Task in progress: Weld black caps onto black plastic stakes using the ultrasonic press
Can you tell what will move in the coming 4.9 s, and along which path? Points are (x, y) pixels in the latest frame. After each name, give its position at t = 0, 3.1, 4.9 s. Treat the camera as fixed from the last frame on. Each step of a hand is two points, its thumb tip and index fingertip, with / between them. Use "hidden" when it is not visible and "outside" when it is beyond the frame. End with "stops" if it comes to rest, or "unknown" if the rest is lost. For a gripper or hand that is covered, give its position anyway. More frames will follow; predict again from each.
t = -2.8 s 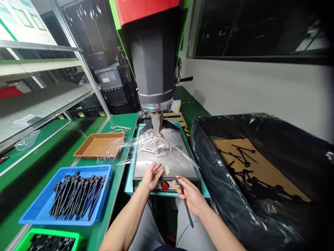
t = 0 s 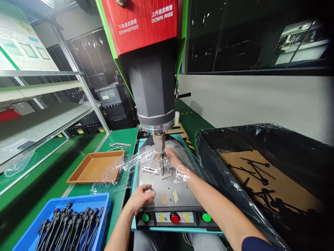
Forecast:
clear plastic film strip: (141, 160) (148, 171) (149, 173)
left hand: (155, 191)/(154, 188) (146, 173)/(143, 164) unknown

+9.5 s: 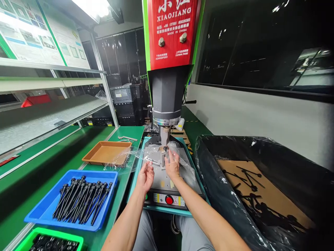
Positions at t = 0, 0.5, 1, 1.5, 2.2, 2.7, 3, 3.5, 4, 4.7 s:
black plastic stake: (165, 156) (164, 155) (161, 187) (159, 190) (151, 198) (142, 207) (141, 217) (141, 215) (142, 216) (144, 214)
left hand: (147, 164)/(148, 162) (147, 160)/(148, 159) (146, 164)/(149, 165) (159, 197)/(157, 193) (152, 206)/(152, 204) (144, 213)/(145, 213) (140, 215)/(143, 212) (142, 215)/(142, 211) (144, 216)/(142, 212) (144, 216)/(145, 215)
right hand: (166, 158)/(168, 150) (164, 147)/(164, 145) (162, 179)/(161, 176) (156, 191)/(157, 184) (146, 197)/(147, 187) (134, 202)/(136, 192) (135, 202)/(133, 196) (137, 204)/(135, 197) (139, 201)/(135, 194) (134, 203)/(135, 196)

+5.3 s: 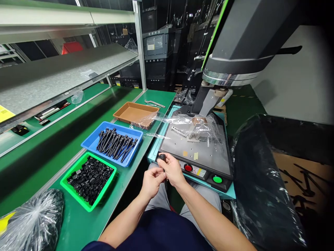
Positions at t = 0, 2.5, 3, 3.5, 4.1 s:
black plastic stake: (163, 166) hidden hidden (216, 209) (182, 185)
small black cap: hidden hidden (156, 165) (172, 162) (176, 173)
left hand: (168, 174)/(166, 172) (119, 171)/(118, 167) (167, 165)/(165, 164) (172, 162)/(171, 160) (174, 173)/(174, 169)

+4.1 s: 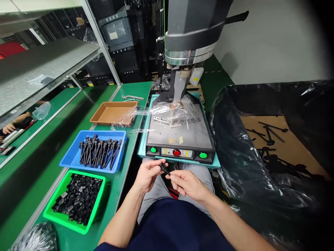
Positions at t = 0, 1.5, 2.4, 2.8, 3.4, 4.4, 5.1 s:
black plastic stake: (170, 176) (178, 161) (184, 159) (177, 138) (180, 112) (175, 112) (177, 112)
small black cap: (162, 166) (177, 158) hidden hidden hidden hidden hidden
left hand: (160, 167)/(160, 162) (178, 163)/(174, 158) (167, 125)/(170, 126) (170, 123)/(168, 123) (176, 118)/(172, 119) (173, 118)/(170, 120) (169, 123)/(167, 121)
right hand: (170, 175)/(174, 187) (181, 165)/(177, 154) (180, 143)/(177, 138) (176, 126)/(173, 121) (179, 106)/(177, 102) (176, 103)/(176, 103) (184, 113)/(186, 105)

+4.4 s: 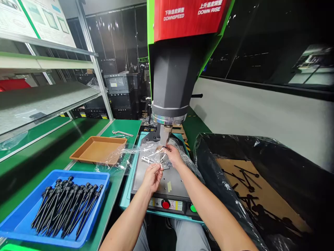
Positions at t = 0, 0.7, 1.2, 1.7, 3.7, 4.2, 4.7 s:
left hand: (161, 164)/(158, 165) (157, 169)/(155, 165) (164, 154)/(161, 145) (166, 156)/(164, 148) (161, 162)/(158, 143) (136, 193)/(135, 190) (139, 198)/(133, 192)
right hand: (163, 148)/(163, 146) (170, 157)/(172, 149) (168, 150)/(168, 143) (167, 151)/(167, 143) (172, 159)/(174, 144) (199, 208)/(199, 204) (195, 207)/(203, 198)

